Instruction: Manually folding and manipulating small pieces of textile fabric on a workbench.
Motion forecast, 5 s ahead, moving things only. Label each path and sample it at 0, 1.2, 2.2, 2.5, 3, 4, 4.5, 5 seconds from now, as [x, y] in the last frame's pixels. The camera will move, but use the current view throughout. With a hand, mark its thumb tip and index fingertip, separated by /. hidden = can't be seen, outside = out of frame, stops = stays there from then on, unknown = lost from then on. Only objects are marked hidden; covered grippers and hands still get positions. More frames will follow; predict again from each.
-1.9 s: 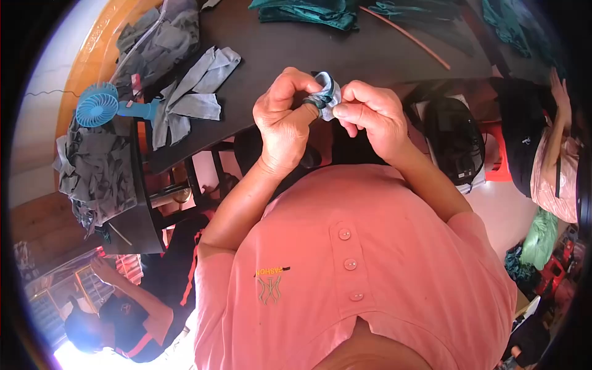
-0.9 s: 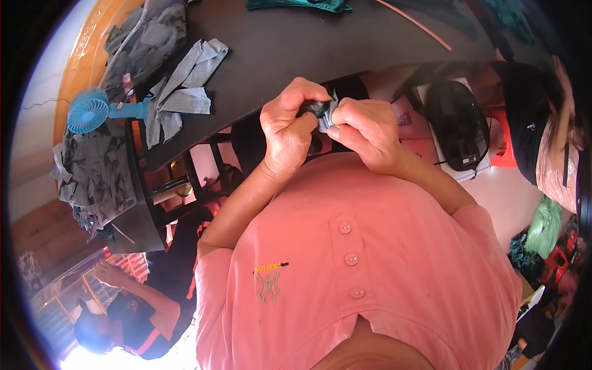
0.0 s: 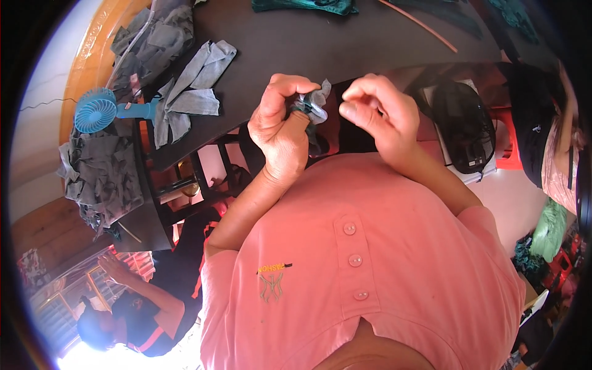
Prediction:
green velvet fabric tube with grey reverse: [313, 104] [327, 123] [335, 130] [342, 137] [334, 122] [342, 133] [320, 72] [332, 77]
left hand: [306, 107]/[311, 91] [319, 123]/[330, 114] [338, 128]/[339, 112] [341, 135]/[346, 126] [335, 121]/[331, 105] [341, 125]/[351, 118] [318, 71]/[318, 65] [331, 85]/[331, 85]
right hand: [344, 107]/[351, 97] [354, 99]/[343, 97] [349, 112]/[351, 106] [347, 109]/[344, 111] [356, 111]/[352, 111] [353, 126]/[346, 114] [332, 89]/[336, 69] [346, 76]/[343, 63]

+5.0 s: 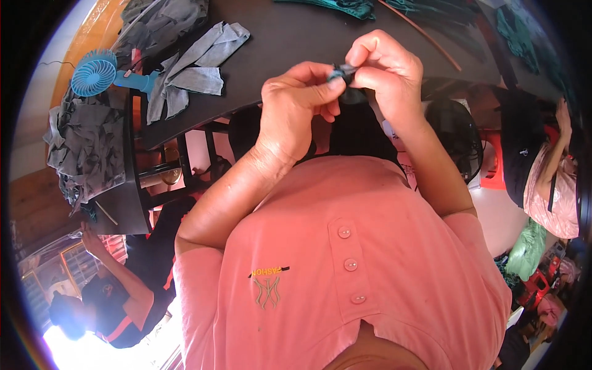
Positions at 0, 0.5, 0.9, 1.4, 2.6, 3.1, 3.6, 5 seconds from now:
green velvet fabric tube with grey reverse: [343, 75] [382, 112] [317, 59] [291, 62] [302, 86] [329, 93] [320, 89] [397, 57]
left hand: [342, 82]/[341, 83] [370, 118]/[369, 142] [286, 69]/[352, 148] [256, 56]/[323, 123] [287, 77]/[322, 123] [274, 99]/[346, 165] [296, 75]/[339, 127] [340, 119]/[359, 73]
right hand: [356, 76]/[357, 63] [320, 41]/[326, 39] [248, 49]/[263, 39] [365, 59]/[343, 34] [320, 76]/[289, 63] [352, 74]/[333, 65] [355, 107]/[374, 90] [444, 24]/[441, 11]

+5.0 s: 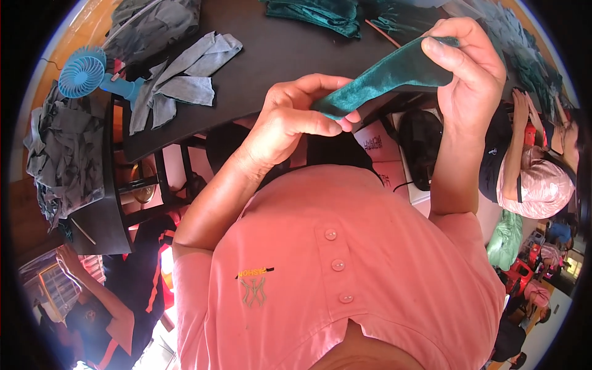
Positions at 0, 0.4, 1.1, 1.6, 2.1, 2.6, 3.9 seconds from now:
green velvet fabric tube with grey reverse: [387, 74] [370, 81] [355, 87] [357, 83] [296, 25] stops
green velvet fabric tube with grey reverse: [187, 90] [187, 90] [187, 90] [187, 90] [193, 94] [200, 98] [248, 86]
left hand: [336, 130]/[351, 88] [308, 94]/[314, 92] [297, 77]/[301, 72] [293, 70]/[296, 70] outside [203, 97]/[204, 88] [229, 102]/[236, 100]
right hand: [434, 49]/[433, 37] [427, 56]/[428, 53] [412, 80]/[411, 76] [415, 87]/[421, 83] [363, 17]/[361, 5] [347, 340]/[356, 326] [263, 56]/[264, 49]

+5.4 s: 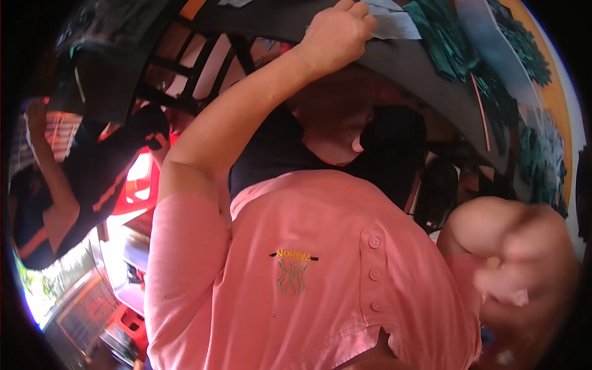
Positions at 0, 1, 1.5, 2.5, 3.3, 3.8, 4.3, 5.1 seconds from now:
green velvet fabric tube with grey reverse: [384, 26] [371, 124] [362, 131] [368, 125] [371, 125] [354, 121] [354, 128] [347, 133]
left hand: [362, 37]/[360, 29] [374, 135]/[372, 134] [358, 145]/[355, 143] [347, 137]/[349, 134] [348, 135]/[353, 133] [339, 123]/[352, 118] [343, 129]/[356, 122] [339, 135]/[354, 129]
right hand: [522, 260]/[519, 254] [384, 137]/[380, 133] [373, 142]/[367, 140] [361, 141]/[358, 144] [365, 140]/[362, 144] [363, 134]/[358, 138] [358, 141]/[354, 146] [361, 140]/[360, 136]

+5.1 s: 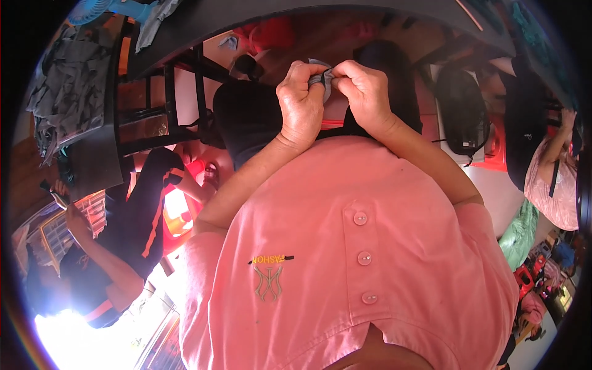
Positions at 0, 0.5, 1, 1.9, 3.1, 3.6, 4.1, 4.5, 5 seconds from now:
green velvet fabric tube with grey reverse: [321, 79] [326, 87] [333, 89] [336, 87] [326, 87] [332, 93] [334, 93] [332, 93] [322, 67]
left hand: [314, 84]/[325, 71] [315, 87]/[323, 78] [322, 93]/[336, 81] [323, 98]/[337, 84] [316, 87]/[328, 67] [320, 94]/[336, 75] [324, 97]/[346, 79] [326, 95]/[346, 78] [317, 72]/[324, 57]
right hand: [340, 78]/[336, 75] [341, 85]/[339, 83] [348, 86]/[348, 84] [342, 97]/[346, 95] [350, 77]/[345, 70] [353, 82]/[347, 78] [355, 83]/[354, 83] [347, 84]/[343, 76] [333, 78]/[328, 54]

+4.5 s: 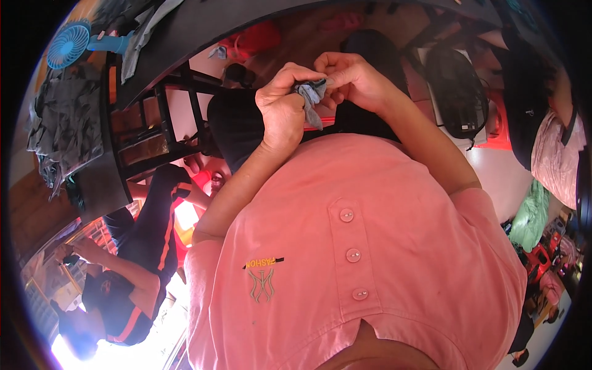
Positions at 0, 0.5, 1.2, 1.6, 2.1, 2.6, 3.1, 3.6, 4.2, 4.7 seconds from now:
green velvet fabric tube with grey reverse: [312, 95] [300, 70] [302, 68] [327, 88] [348, 89] [295, 66] [301, 77] [332, 90] [280, 77] [291, 67]
left hand: [306, 98]/[322, 78] [297, 75]/[301, 59] [299, 74]/[299, 57] [318, 87]/[318, 85] [338, 87]/[353, 104] [279, 65]/[330, 110] [273, 75]/[325, 109] [304, 85]/[342, 145] [327, 90]/[318, 65] [308, 68]/[337, 74]
right hand: [326, 83]/[322, 75] [311, 80]/[300, 57] [310, 73]/[302, 58] [329, 71]/[323, 64] [323, 67]/[326, 66] [325, 66]/[320, 54] [335, 64]/[320, 56] [336, 87]/[329, 84] [315, 54]/[322, 68] [329, 61]/[335, 72]

